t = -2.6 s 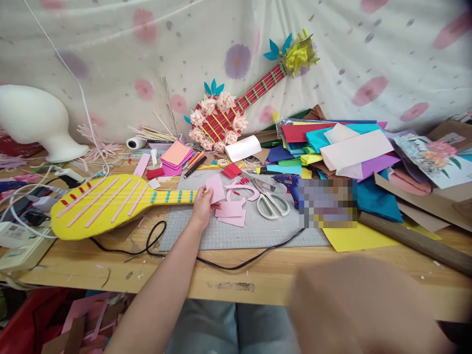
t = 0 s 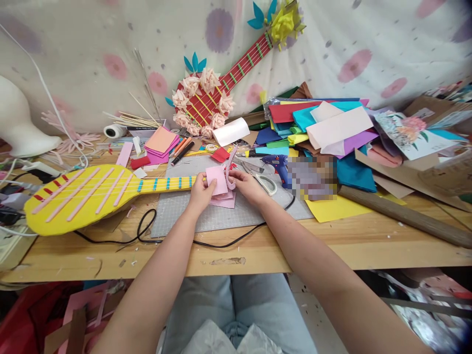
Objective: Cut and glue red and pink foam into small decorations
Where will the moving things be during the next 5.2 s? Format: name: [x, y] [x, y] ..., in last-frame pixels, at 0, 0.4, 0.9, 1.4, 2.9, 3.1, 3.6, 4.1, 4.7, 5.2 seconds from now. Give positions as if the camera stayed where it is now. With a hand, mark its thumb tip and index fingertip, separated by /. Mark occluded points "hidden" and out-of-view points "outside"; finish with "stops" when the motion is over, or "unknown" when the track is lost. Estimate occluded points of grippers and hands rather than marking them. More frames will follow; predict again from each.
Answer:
curved pink foam strip: [228, 170] [228, 169] [226, 169] [228, 168] [228, 168] [227, 167] [227, 167] [227, 167] [226, 165] [216, 165]
right hand: [227, 178]/[224, 175] [226, 177]/[223, 174] [225, 177]/[226, 173] [227, 176]/[226, 171] [223, 179]/[225, 174] [223, 180]/[225, 175] [223, 179]/[225, 173] [224, 179]/[224, 172] [226, 174]/[227, 165] [237, 166]/[236, 170]

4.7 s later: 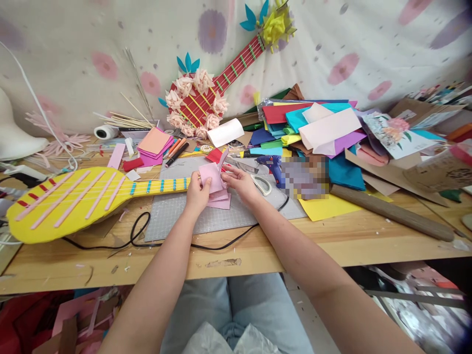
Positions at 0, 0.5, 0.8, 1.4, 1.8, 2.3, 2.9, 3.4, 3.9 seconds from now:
pink foam square: [211, 178] [207, 178] [210, 178] [213, 178] [212, 178] [213, 176] [215, 177] [220, 175] [215, 176]
curved pink foam strip: [221, 166] [210, 166] [222, 170] [224, 173] [225, 170] [232, 172] [237, 169] [232, 187] [228, 163]
left hand: [212, 179]/[207, 176] [208, 176]/[207, 173] [210, 179]/[207, 177] [213, 181]/[209, 183] [213, 180]/[209, 185] [212, 178]/[209, 180] [205, 183]/[210, 182] [211, 178]/[217, 174] [220, 177]/[217, 176]
right hand: [221, 175]/[222, 167] [231, 167]/[231, 171] [224, 174]/[225, 176] [224, 180]/[220, 181] [223, 179]/[221, 181] [225, 175]/[221, 171] [234, 168]/[224, 167] [237, 164]/[220, 171] [225, 172]/[223, 171]

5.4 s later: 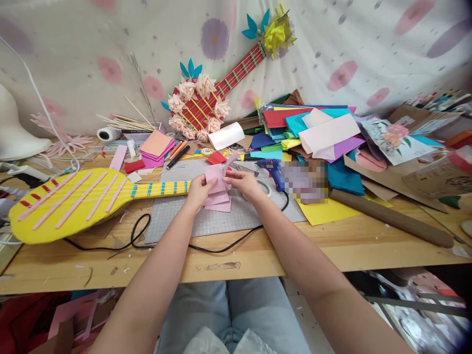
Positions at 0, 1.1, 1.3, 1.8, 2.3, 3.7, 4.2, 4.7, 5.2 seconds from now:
pink foam square: [215, 179] [209, 186] [216, 194] [218, 198] [218, 198] [220, 195] [222, 197] stops
small pink foam rectangle: hidden [231, 179] [229, 175] [237, 172] stops
curved pink foam strip: [226, 166] [220, 180] [221, 180] [221, 179] [221, 179] [243, 172] [240, 172] [234, 175] [234, 175]
curved pink foam strip: hidden hidden hidden [231, 207] [231, 207] [221, 195] [224, 206] [231, 202] [233, 201]
left hand: [218, 180]/[216, 176] [207, 184]/[209, 175] [213, 189]/[217, 183] [216, 192]/[217, 186] [216, 191]/[215, 182] [215, 189]/[217, 182] [217, 191]/[218, 184] stops
right hand: [222, 179]/[223, 173] [229, 188]/[228, 168] [230, 184]/[233, 166] [238, 178]/[243, 165] [233, 184]/[227, 179] [234, 183]/[232, 170] [233, 173]/[231, 175] [227, 182]/[221, 181] [226, 187]/[223, 183]

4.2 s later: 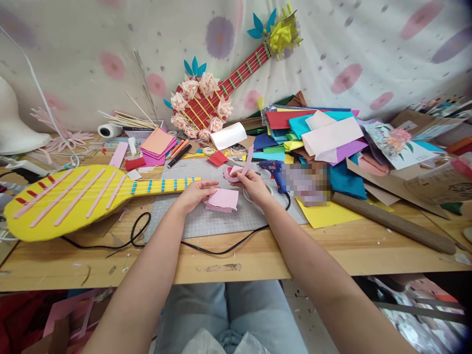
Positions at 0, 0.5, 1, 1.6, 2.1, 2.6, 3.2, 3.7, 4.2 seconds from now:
curved pink foam strip: [243, 172] [235, 176] [236, 175] [231, 176] [232, 175] [231, 175] [227, 172] [227, 175] [210, 163]
curved pink foam strip: [225, 206] [232, 202] [234, 201] [234, 195] [235, 195] [235, 194] [231, 192] [232, 195] [231, 202]
left hand: [218, 191]/[219, 184] [220, 190]/[219, 186] [220, 189]/[218, 186] [219, 187]/[216, 184] [220, 187]/[216, 184] [219, 187]/[216, 185] [216, 184]/[213, 181] [214, 185]/[210, 183] [202, 175]/[197, 176]
right hand: [235, 173]/[233, 175] [229, 182]/[223, 181] [227, 187]/[224, 184] [230, 182]/[228, 180] [229, 184]/[230, 180] [229, 182]/[230, 180] [231, 179]/[231, 181] [229, 184]/[229, 183] [227, 191]/[225, 190]

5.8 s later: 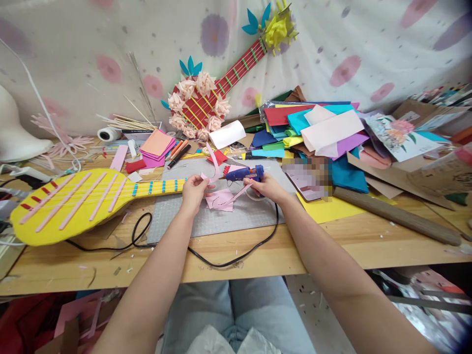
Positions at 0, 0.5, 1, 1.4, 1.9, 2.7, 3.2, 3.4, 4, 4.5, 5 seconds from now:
blue hot glue gun: [244, 174] [240, 175] [239, 176] [239, 175] [243, 172] [238, 176] [238, 177] [240, 174] [242, 173] [244, 173] [272, 157]
right hand: [242, 179]/[247, 186] [238, 182]/[237, 181] [237, 184]/[237, 183] [237, 182]/[239, 185] [240, 178]/[245, 182] [237, 183]/[235, 180] [237, 184]/[235, 181] [238, 181]/[237, 179] [240, 180]/[240, 180] [241, 179]/[243, 181] [266, 161]/[266, 169]

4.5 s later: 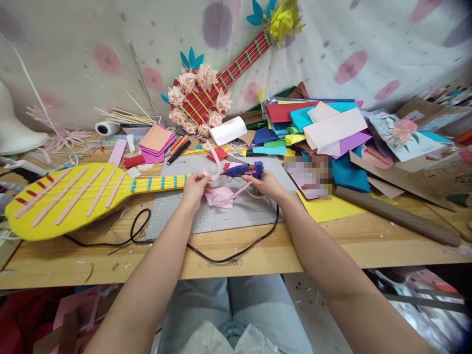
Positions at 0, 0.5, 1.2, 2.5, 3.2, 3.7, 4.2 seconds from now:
pink foam square: [218, 197] [218, 197] [218, 197] [217, 197] [216, 187] [218, 178] [229, 172]
curved pink foam strip: [218, 164] [218, 165] [209, 159] [216, 164] [215, 163] [211, 158] [208, 160]
curved pink foam strip: [235, 196] [235, 196] [235, 196] [232, 192] [230, 178] [230, 161] [243, 158]
blue hot glue gun: [244, 170] [273, 155] [276, 162] stops
left hand: [213, 175]/[207, 178] [212, 175]/[206, 177] [204, 170]/[198, 174] [212, 174]/[205, 177] stops
right hand: [241, 177]/[243, 179] [267, 159]/[267, 166] [291, 161]/[292, 155] [231, 198]/[238, 180] [218, 199]/[228, 174] [220, 181]/[232, 164] [230, 174]/[237, 163]

